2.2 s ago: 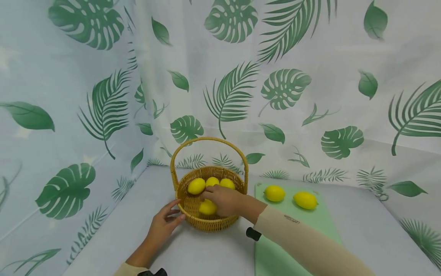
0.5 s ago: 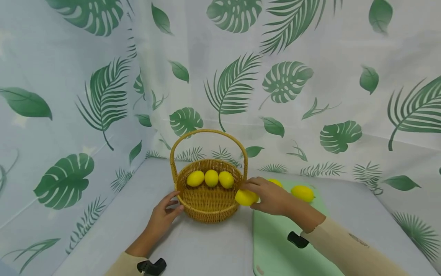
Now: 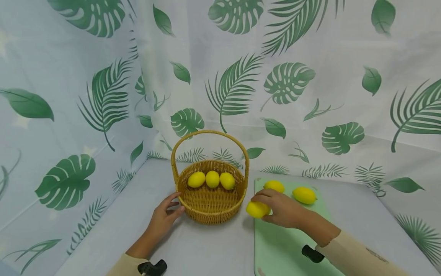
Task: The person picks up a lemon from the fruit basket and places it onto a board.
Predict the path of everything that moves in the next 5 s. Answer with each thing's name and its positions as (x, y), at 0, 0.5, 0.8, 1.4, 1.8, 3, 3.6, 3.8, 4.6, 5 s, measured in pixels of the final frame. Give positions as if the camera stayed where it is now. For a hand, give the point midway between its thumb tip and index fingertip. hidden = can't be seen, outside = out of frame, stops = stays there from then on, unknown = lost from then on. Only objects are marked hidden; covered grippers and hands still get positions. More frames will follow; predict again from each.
yellow lemon: (258, 209) (266, 212) (270, 213) (277, 213) stops
right hand: (264, 210) (271, 213) (276, 213) (282, 213) (283, 213) (282, 215) (279, 211) (278, 209) (249, 199) (240, 196)

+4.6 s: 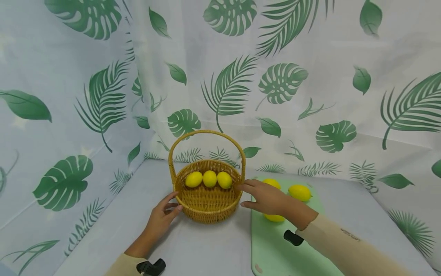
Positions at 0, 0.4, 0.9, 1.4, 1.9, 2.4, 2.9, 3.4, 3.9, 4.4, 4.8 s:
right hand: (245, 197) (237, 194) (227, 193) (225, 192) (222, 190) (223, 187) (224, 181) (225, 180) (226, 181) stops

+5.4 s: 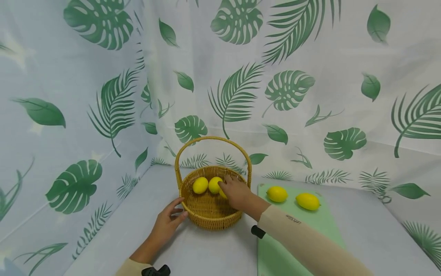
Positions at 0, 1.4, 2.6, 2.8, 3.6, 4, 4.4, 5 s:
yellow lemon: (225, 191) (228, 194) (238, 195) (241, 196) (257, 204) (266, 206) (275, 206) (292, 205)
right hand: (231, 190) (236, 193) (245, 192) (249, 193) (264, 204) (272, 208) (280, 208) (298, 206)

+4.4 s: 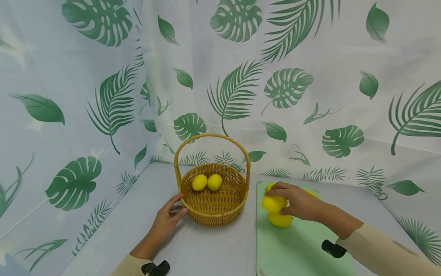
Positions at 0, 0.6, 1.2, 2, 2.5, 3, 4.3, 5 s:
yellow lemon: (274, 203) (291, 202) (303, 207) (316, 217) (316, 219) (317, 221) stops
right hand: (279, 205) (296, 202) (309, 208) (320, 219) (321, 220) (321, 222) (317, 220) (318, 220)

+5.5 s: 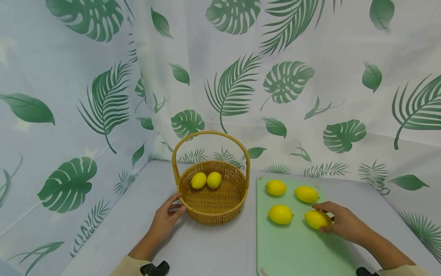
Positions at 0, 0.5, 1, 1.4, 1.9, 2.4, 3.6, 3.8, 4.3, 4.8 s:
right hand: (321, 218) (320, 217) (319, 215) (310, 212) (292, 208) (277, 202) (245, 205) (240, 204) (224, 203) (215, 194)

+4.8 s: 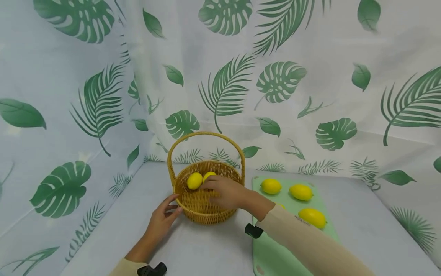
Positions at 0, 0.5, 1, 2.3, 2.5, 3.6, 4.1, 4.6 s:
yellow lemon: (209, 179) (209, 179) hidden (211, 190) (209, 189) (211, 195) (214, 200) (219, 197)
right hand: (211, 194) (207, 186) (203, 186) (218, 185) (216, 186) (218, 193) (221, 197) (225, 196)

